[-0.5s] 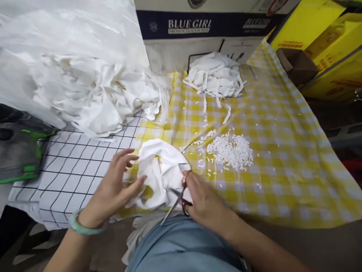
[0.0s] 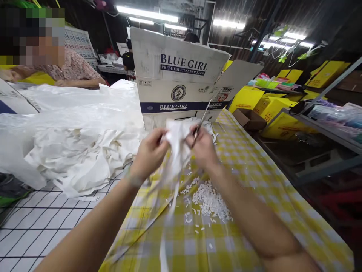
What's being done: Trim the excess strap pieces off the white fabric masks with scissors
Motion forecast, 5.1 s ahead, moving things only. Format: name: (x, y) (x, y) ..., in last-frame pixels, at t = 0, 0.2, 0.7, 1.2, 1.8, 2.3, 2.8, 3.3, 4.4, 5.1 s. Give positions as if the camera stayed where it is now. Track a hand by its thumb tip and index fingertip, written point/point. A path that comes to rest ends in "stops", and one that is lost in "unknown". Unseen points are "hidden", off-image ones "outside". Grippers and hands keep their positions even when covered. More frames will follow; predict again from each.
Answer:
metal scissors: (199, 128) (218, 105) (151, 164) (159, 222) (159, 217) (169, 227) (171, 220) (174, 213) (165, 207) (190, 224)
white fabric mask: (178, 140) (192, 114) (189, 128) stops
white fabric mask: hidden hidden hidden (125, 221) (132, 222) (136, 228) (135, 219) (132, 233) (132, 251) (139, 230)
left hand: (169, 141)/(173, 139) (179, 142)/(181, 132) (136, 145)/(134, 143) outside (131, 229)/(133, 234) (143, 248)/(148, 248) (114, 181)/(122, 177) (159, 241)/(162, 250) (130, 250)/(134, 262) (171, 218)/(176, 230)
right hand: (186, 137)/(190, 132) (204, 114)/(210, 112) (142, 176)/(153, 169) (143, 233)/(153, 222) (141, 228)/(153, 217) (150, 243)/(165, 235) unknown

